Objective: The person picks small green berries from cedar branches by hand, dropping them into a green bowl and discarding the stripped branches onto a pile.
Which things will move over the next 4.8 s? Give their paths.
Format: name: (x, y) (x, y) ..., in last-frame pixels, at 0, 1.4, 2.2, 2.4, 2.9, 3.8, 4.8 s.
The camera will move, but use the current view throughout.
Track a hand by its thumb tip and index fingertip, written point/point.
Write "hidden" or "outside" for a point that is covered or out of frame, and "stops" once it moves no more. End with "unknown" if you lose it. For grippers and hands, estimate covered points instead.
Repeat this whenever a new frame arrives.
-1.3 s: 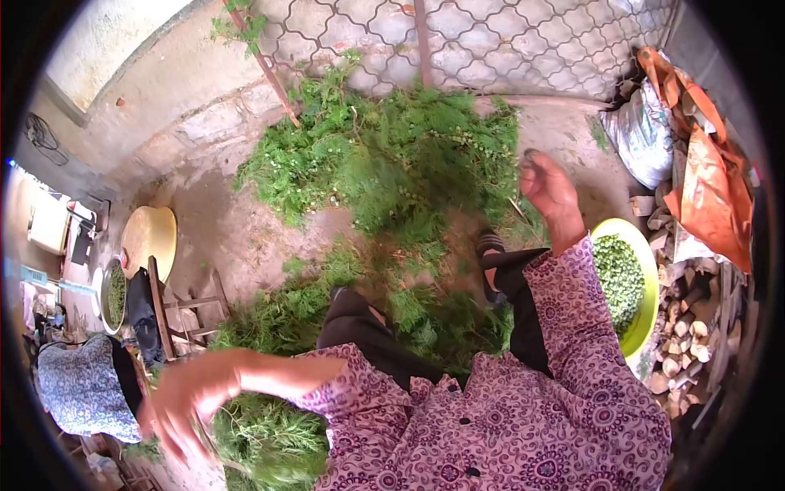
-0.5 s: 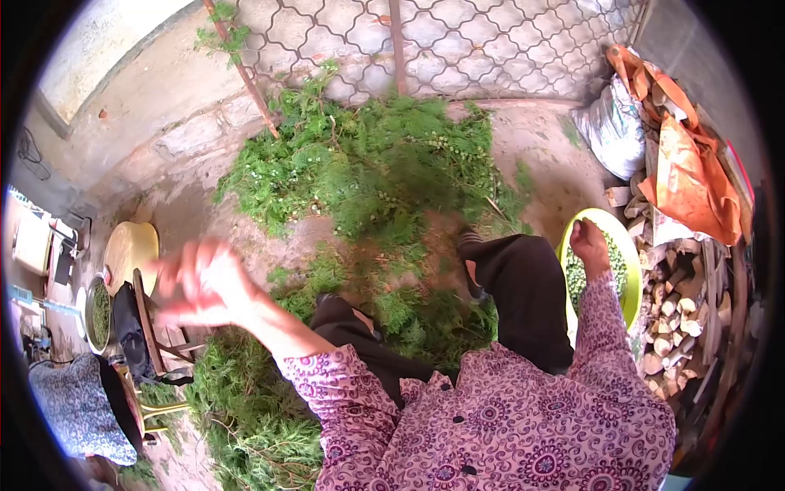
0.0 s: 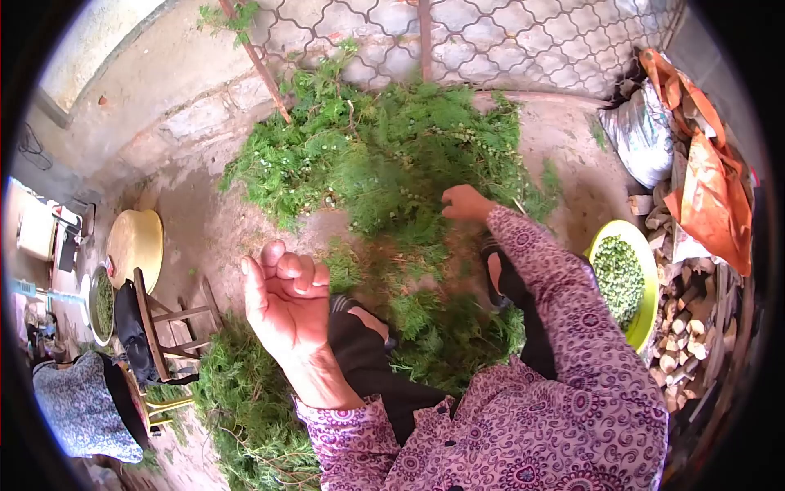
loose tuft of cedar foliage: hidden (423, 278) (347, 270) hidden hidden hidden hidden
tiny cedar sprig with berries: hidden hidden hidden hidden hidden (426, 261) (440, 281)
left hand: (240, 263)/(273, 251) (243, 254)/(275, 241) (258, 253)/(292, 238) (270, 254)/(308, 245) (437, 273)/(438, 270) (430, 267)/(418, 248) (434, 282)/(437, 281)
right hand: (447, 211)/(448, 203) (433, 293)/(441, 287) (363, 275)/(356, 274) (365, 285)/(366, 274) (423, 252)/(421, 244) (444, 254)/(439, 247) (447, 276)/(440, 267)

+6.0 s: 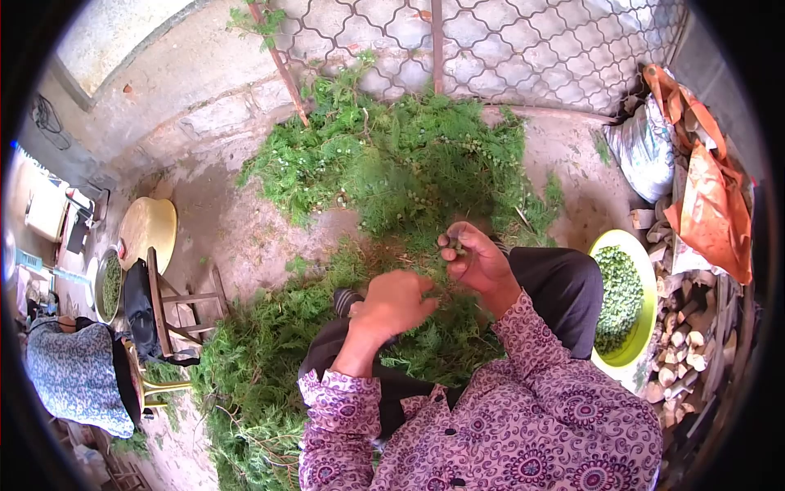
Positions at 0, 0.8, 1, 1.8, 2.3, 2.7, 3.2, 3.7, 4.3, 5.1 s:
flat cedar sprig with brown stem and berries: hidden hidden hidden hidden hidden hidden hidden hidden (426, 218) (466, 232)
left hand: (429, 298)/(425, 291) (431, 305)/(432, 291) (423, 308)/(426, 289) (413, 306)/(417, 288) (406, 285)/(397, 274) (390, 270)/(382, 248) (390, 249)/(375, 238) (389, 260)/(381, 243) (400, 267)/(395, 246) (462, 248)/(453, 238)
right hand: (462, 236)/(457, 232) (406, 248)/(407, 248) (397, 246)/(400, 245) (401, 256)/(405, 261) (462, 212)/(467, 213) (625, 228)/(629, 236) (578, 216)/(583, 215) (441, 224)/(444, 216) (430, 220)/(431, 224) (479, 224)/(478, 227)

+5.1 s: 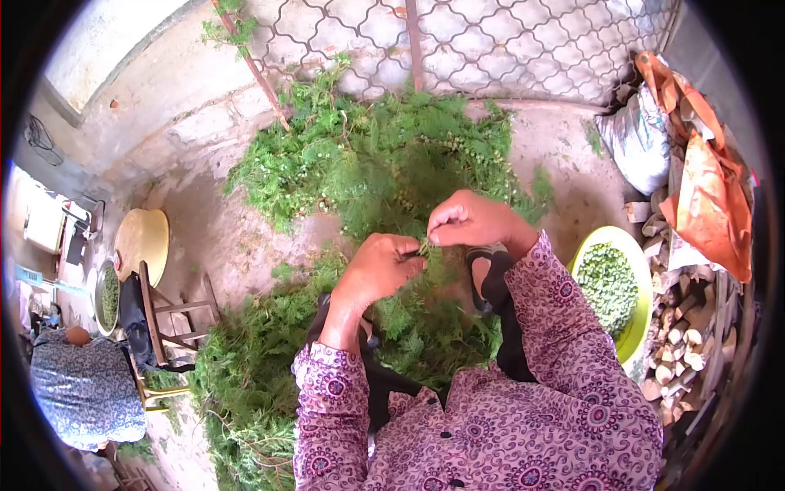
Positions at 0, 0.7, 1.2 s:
flat cedar sprig with brown stem and berries: (424, 247) (413, 163) (424, 166)
left hand: (421, 262)/(413, 252) (411, 173)/(408, 192) (428, 182)/(431, 187)
right hand: (435, 239)/(436, 241) (435, 207)/(440, 187) (443, 197)/(451, 191)

